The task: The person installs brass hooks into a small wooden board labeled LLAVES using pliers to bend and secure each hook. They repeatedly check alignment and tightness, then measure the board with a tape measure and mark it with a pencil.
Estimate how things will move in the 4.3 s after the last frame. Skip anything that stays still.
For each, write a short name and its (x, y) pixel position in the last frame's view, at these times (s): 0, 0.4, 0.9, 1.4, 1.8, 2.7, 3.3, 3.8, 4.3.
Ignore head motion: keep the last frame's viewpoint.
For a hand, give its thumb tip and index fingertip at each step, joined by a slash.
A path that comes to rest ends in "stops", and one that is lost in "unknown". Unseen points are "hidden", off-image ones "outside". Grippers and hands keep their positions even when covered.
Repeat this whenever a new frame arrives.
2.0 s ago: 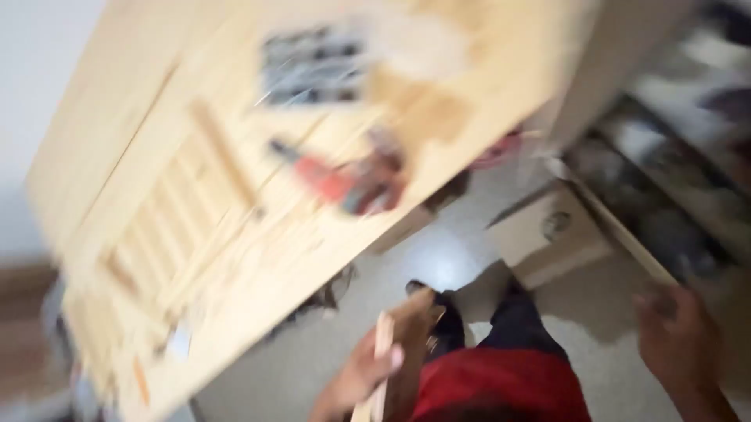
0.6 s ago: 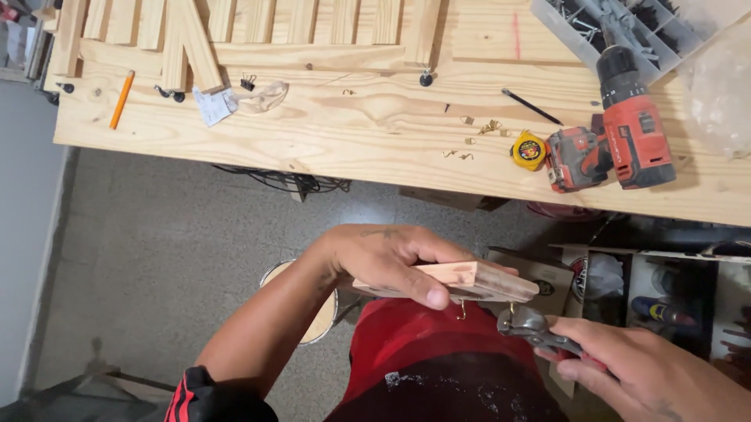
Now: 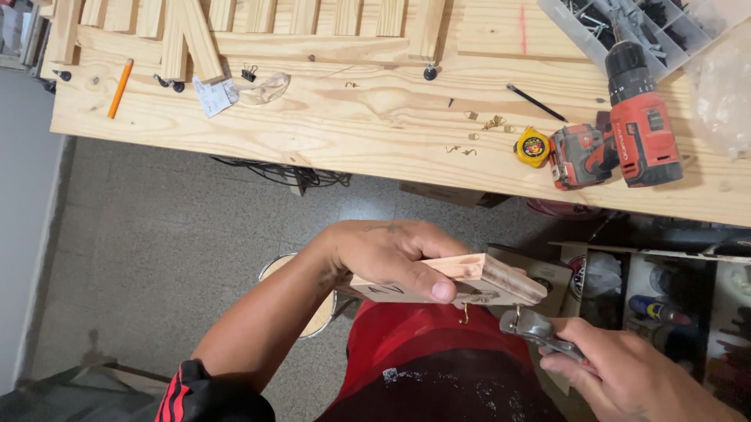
wooden board labeled LLAVES: (452, 284) (447, 289) (411, 260) (386, 248) (386, 243) (379, 247) (366, 234) (366, 238) (374, 234)
red-handled pincers: (552, 341) (547, 340) (541, 319) (507, 306) (499, 302) (486, 303) (497, 308) (480, 304) (483, 299)
left hand: (446, 295)/(445, 299) (442, 297)/(467, 305) (468, 218)/(492, 213) (463, 200)/(474, 259) (461, 195)/(474, 254) (454, 198)/(457, 262) (436, 185)/(446, 248) (445, 192)/(447, 254) (449, 192)/(472, 230)
right hand: (550, 369)/(548, 339) (542, 366)/(541, 338) (523, 323)/(520, 325) (493, 310)/(487, 306) (484, 310)/(476, 296) (473, 306)/(467, 295) (493, 309)/(479, 291) (477, 304)/(461, 301) (472, 303)/(461, 289)

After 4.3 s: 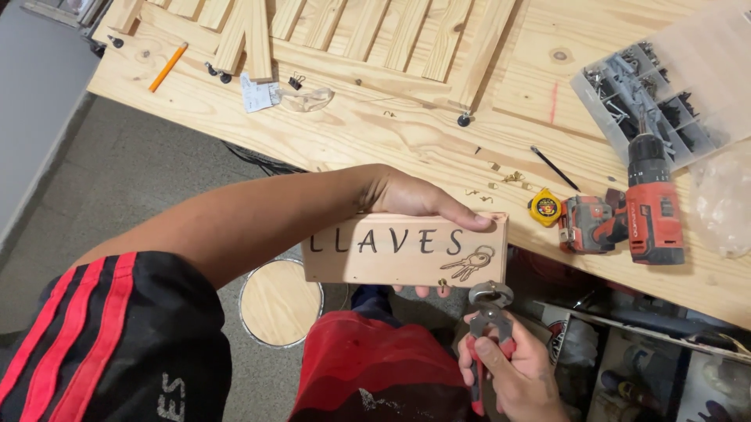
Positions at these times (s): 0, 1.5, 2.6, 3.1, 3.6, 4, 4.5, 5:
wooden board labeled LLAVES: (405, 250) (405, 240) (404, 239) (401, 240) (394, 220) (379, 192) (353, 154) (336, 145)
red-handled pincers: (488, 334) (486, 319) (487, 315) (482, 314) (478, 312) (487, 255) (396, 189) (284, 93)
left hand: (489, 224)/(493, 265) (490, 211)/(483, 263) (485, 212)/(502, 218) (479, 210)/(493, 214) (474, 192)/(461, 246) (448, 166)/(432, 225) (407, 119)/(409, 179) (385, 102)/(400, 151)
right hand: (479, 335)/(467, 321) (476, 325)/(468, 313) (476, 321)/(464, 309) (471, 320)/(460, 310) (481, 325)/(464, 306) (483, 276)/(490, 265) (418, 230)/(425, 232) (367, 161)/(375, 165)

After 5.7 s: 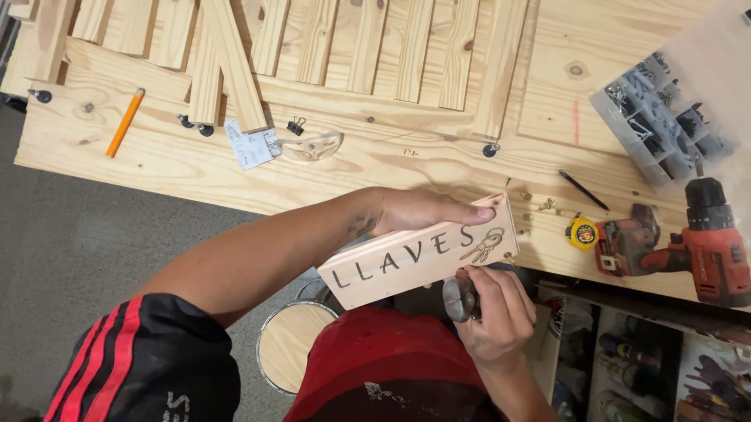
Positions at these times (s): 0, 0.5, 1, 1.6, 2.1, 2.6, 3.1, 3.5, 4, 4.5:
wooden board labeled LLAVES: (420, 256) (401, 259) (414, 247) (462, 211) (436, 211) (438, 218) (460, 210) (467, 202) (464, 202) (482, 194)
red-handled pincers: (461, 300) (531, 280) (578, 107) (567, 105) (561, 113) stops
small brass screw hook: (532, 229) (532, 229) (532, 229) (532, 229) (525, 228) (520, 223) (513, 215) (505, 208) (500, 206) (497, 215)
left hand: (489, 214)/(503, 236) (394, 188)/(434, 206) (395, 219)/(434, 220) (449, 190)/(471, 191) (417, 188)/(450, 193) (425, 195)/(452, 204) (442, 192)/(482, 193) (449, 192)/(493, 189) (447, 198)/(488, 195) (480, 221)/(495, 189)
right hand: (459, 273)/(469, 270) (509, 272)/(517, 255) (565, 128)/(581, 98) (545, 125)/(563, 99) (523, 228)/(523, 228) (524, 241)/(526, 247) (515, 220)/(520, 212) (510, 210)/(513, 201) (503, 207)/(507, 202) (501, 217)/(501, 218)

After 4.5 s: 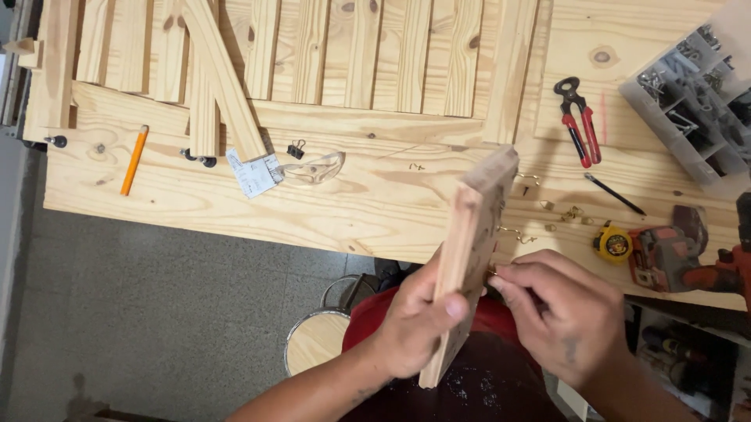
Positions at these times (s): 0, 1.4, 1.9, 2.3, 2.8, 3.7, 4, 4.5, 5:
wooden board labeled LLAVES: (469, 260) (456, 273) (469, 277) (474, 284) (464, 278) (470, 270) (466, 266) (480, 263) (497, 266)
small brass screw hook: (492, 273) (498, 288) (495, 290) (493, 288) (490, 285) (494, 277) (496, 275) hidden hidden
left hand: (462, 302)/(487, 247) (428, 264)/(498, 258) (457, 308)/(473, 291) (469, 328)/(498, 300) (464, 307)/(487, 281) (475, 300)/(475, 225) (469, 291)/(486, 237) (487, 291)/(490, 216) (494, 309)/(490, 225)
right hand: (496, 275)/(497, 276) (491, 307)/(505, 278) (499, 304)/(497, 293) (500, 295)/(505, 329) (496, 292)/(503, 294) (502, 282)/(512, 313) (486, 303)/(503, 260) (505, 276)/(513, 320) (515, 282)/(538, 324)

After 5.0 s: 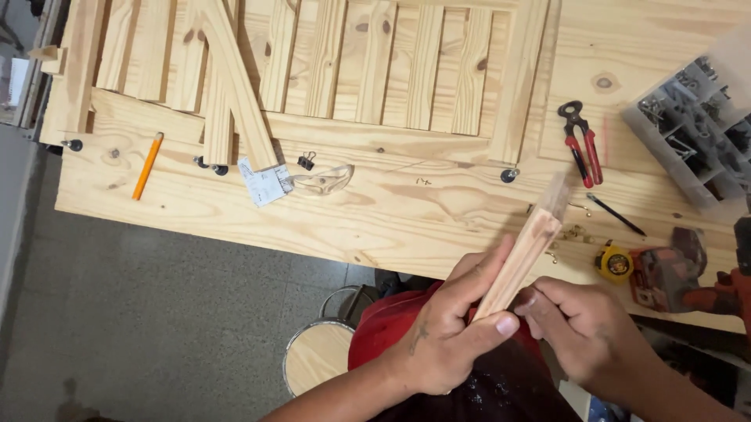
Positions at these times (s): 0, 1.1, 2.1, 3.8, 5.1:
wooden board labeled LLAVES: (512, 279) (493, 288) (467, 293) (477, 282) (468, 271)
small brass screw hook: hidden (512, 303) (496, 303) hidden (492, 281)
left hand: (509, 320)/(505, 240) (495, 325)/(501, 248) (469, 306)/(479, 311) (483, 294)/(494, 291) (470, 267)/(497, 255)
right hand: (525, 296)/(547, 338) (510, 320)/(522, 304) (492, 328)/(504, 299) (498, 289)/(503, 309) (491, 291)/(500, 277)

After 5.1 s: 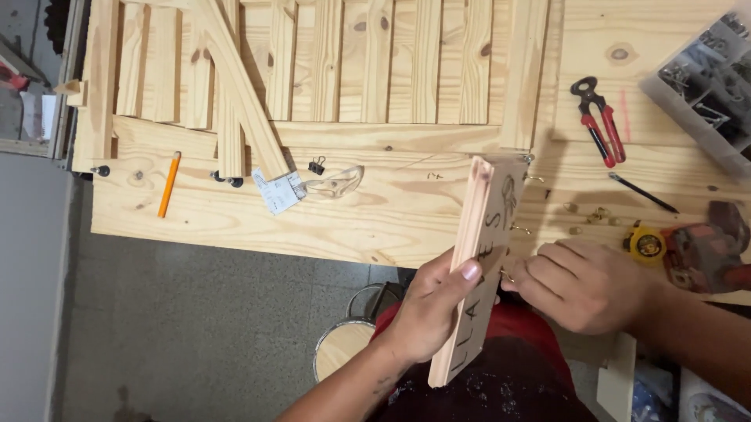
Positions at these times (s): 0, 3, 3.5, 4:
wooden board labeled LLAVES: (479, 267) hidden hidden outside
right hand: (506, 287)/(515, 271) outside outside outside

